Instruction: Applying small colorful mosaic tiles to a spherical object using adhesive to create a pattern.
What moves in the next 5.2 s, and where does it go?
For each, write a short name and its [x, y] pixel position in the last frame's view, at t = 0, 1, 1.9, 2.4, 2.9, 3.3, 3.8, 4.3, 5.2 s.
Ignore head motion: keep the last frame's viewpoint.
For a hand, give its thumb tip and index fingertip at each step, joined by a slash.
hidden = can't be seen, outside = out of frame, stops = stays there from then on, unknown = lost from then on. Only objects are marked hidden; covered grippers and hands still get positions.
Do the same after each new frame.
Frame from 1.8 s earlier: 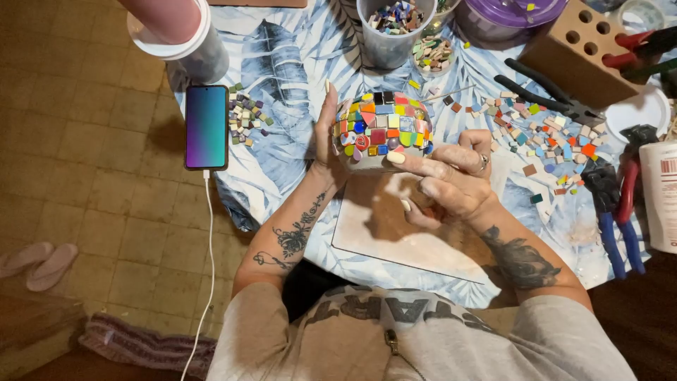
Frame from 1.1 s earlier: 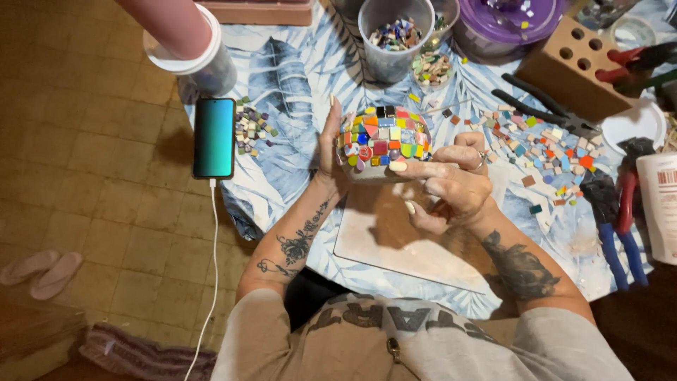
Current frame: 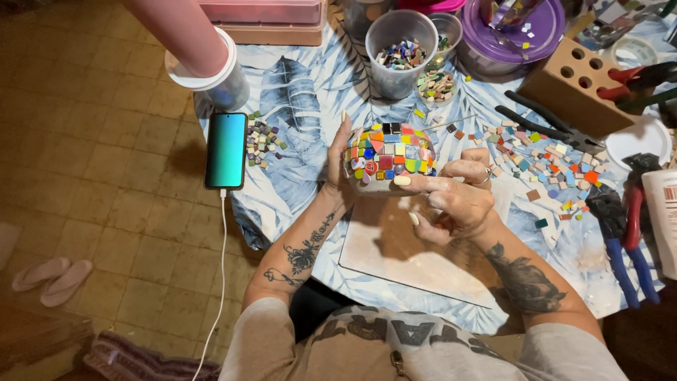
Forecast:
right hand: [413, 215]/[431, 209] [414, 216]/[431, 210] [414, 215]/[431, 209] [442, 227]/[462, 205] [459, 227]/[483, 203] [417, 226]/[429, 213] [417, 219]/[431, 210] [421, 225]/[432, 211] [404, 193]/[426, 187]

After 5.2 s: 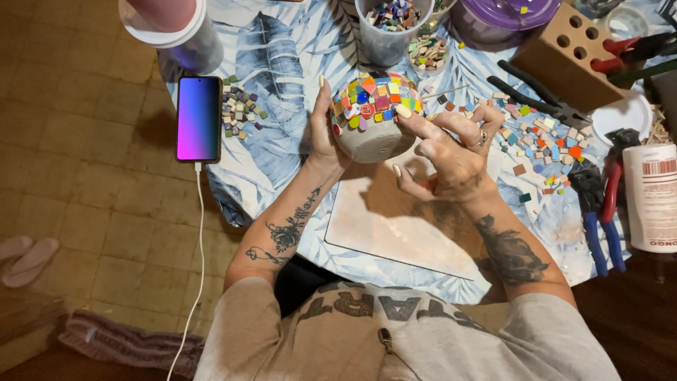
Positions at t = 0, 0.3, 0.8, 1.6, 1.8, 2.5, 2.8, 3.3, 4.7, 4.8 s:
round mosaic-covered pot: [376, 116] [376, 117] [366, 120] [367, 127] [366, 129] [375, 137] [371, 134] [344, 134] [313, 185] [321, 188]
left hand: [328, 72]/[372, 85] [327, 70]/[371, 83] [313, 79]/[378, 88] [314, 76]/[331, 116] [307, 75]/[334, 118] [316, 76]/[338, 128] [314, 77]/[335, 125] [309, 88]/[316, 131] [309, 141]/[318, 163] [296, 138]/[317, 159]
right hand: [398, 164]/[421, 158] [395, 166]/[419, 161] [420, 184]/[442, 170] [384, 220]/[423, 227] [388, 321]/[397, 310] [385, 321]/[418, 312] [380, 316]/[408, 304] [389, 308]/[400, 309] [392, 339]/[396, 329] [391, 340]/[398, 331]

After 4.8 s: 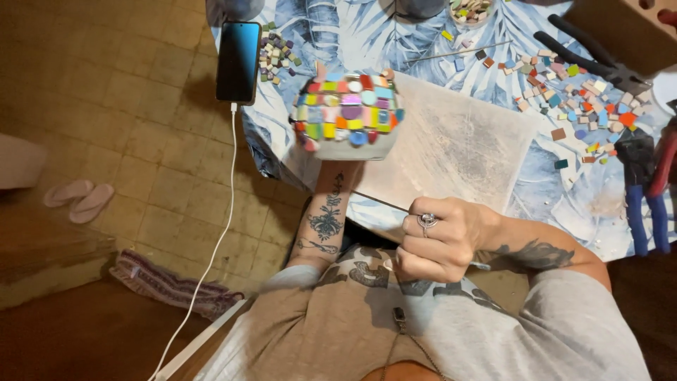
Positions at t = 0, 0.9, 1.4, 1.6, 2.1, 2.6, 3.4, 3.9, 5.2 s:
round mosaic-covered pot: [347, 115] [421, 58] [431, 64] [433, 65] [426, 71] [410, 75] [418, 65] stops
small brown tile: hidden hidden hidden hidden hidden hidden hidden [527, 42] [476, 87]
left hand: [328, 63]/[346, 83] [360, 6]/[394, 41] outside/[385, 45] outside/[413, 48] [384, 20]/[406, 48] [391, 25]/[424, 45] [382, 12]/[419, 33] [374, 18]/[378, 60] [368, 22]/[379, 66]
right hand: [399, 249]/[408, 250] [408, 245]/[434, 247] [417, 240]/[448, 245] [418, 246]/[451, 248] [457, 208]/[478, 221] outside [554, 56]/[555, 48] [529, 42]/[524, 49] [480, 91]/[487, 81]

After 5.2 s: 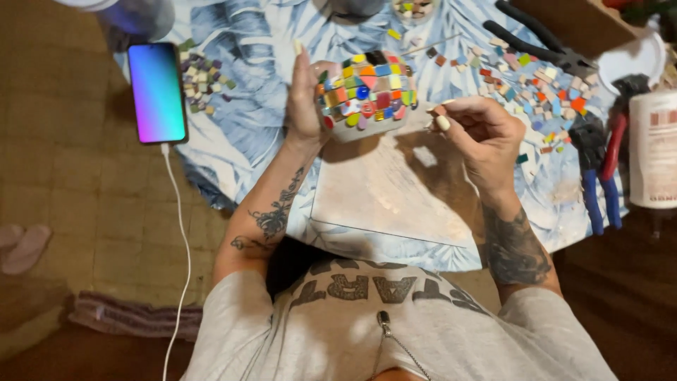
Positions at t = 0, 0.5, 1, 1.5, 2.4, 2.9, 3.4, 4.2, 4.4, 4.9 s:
small brown tile: [436, 113] [434, 125] [582, 61] hidden hidden hidden hidden hidden hidden hidden
left hand: [303, 51]/[325, 98] [311, 58]/[342, 90] [315, 64]/[338, 88] [322, 55]/[333, 96] [325, 49]/[330, 101] [323, 51]/[336, 99] [328, 47]/[332, 96] [314, 57]/[337, 91] [317, 50]/[335, 97] [312, 57]/[342, 86]
right hand: [440, 118]/[446, 107] [439, 129]/[441, 122] [589, 77]/[583, 62] [569, 89]/[576, 84] [584, 102]/[586, 98] [616, 98]/[634, 97] [637, 109]/[631, 115] [536, 84]/[535, 73] [538, 81]/[540, 76] [550, 57]/[552, 55]

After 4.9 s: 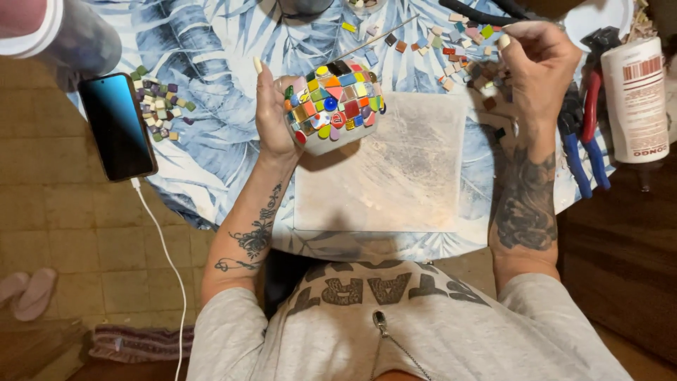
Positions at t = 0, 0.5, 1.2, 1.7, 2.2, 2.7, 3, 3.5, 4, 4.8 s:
small dark maroon tile: [500, 32] [429, 96] [425, 88] hidden hidden hidden hidden hidden hidden hidden
left hand: [260, 72]/[297, 96] [261, 72]/[293, 98] [264, 73]/[294, 100] [265, 72]/[291, 113] [271, 71]/[287, 121] [271, 69]/[286, 115] [275, 69]/[285, 114] [274, 68]/[285, 116] [271, 70]/[304, 99] [274, 76]/[304, 105]
right hand: [506, 33]/[507, 31] [432, 99]/[450, 73] [424, 91]/[437, 76] [453, 68]/[459, 71] [600, 118]/[603, 106] [540, 114]/[547, 105] [554, 113]/[555, 111] [560, 121]/[561, 116] [554, 111]/[556, 117] [410, 164]/[423, 165]

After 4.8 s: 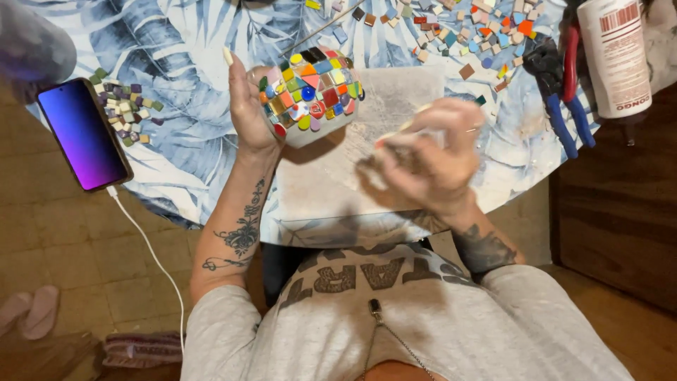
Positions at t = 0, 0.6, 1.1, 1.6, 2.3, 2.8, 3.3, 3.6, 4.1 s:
round mosaic-covered pot: [309, 95] [318, 104] [317, 99] [315, 99] [317, 99] [317, 103] [319, 103] [277, 105] [178, 77]
small orange tile: [379, 144] [337, 140] [520, 59] hidden hidden hidden hidden hidden hidden
small light blue tile: hidden hidden hidden hidden [368, 147] [343, 145] [343, 146] [363, 174] [355, 185]
left hand: [233, 63]/[269, 91] [243, 67]/[285, 89] [240, 60]/[274, 99] [241, 65]/[281, 86] [240, 65]/[276, 95] [242, 65]/[278, 107] [242, 67]/[288, 94] [196, 103]/[247, 120] [147, 94]/[159, 85]
right hand: [383, 141]/[396, 140] [339, 140]/[353, 135] [523, 58]/[538, 62] [522, 19]/[531, 11] [371, 158]/[386, 143] [347, 156]/[389, 150] [347, 158]/[390, 153] [370, 180]/[404, 180] [362, 189]/[392, 190]

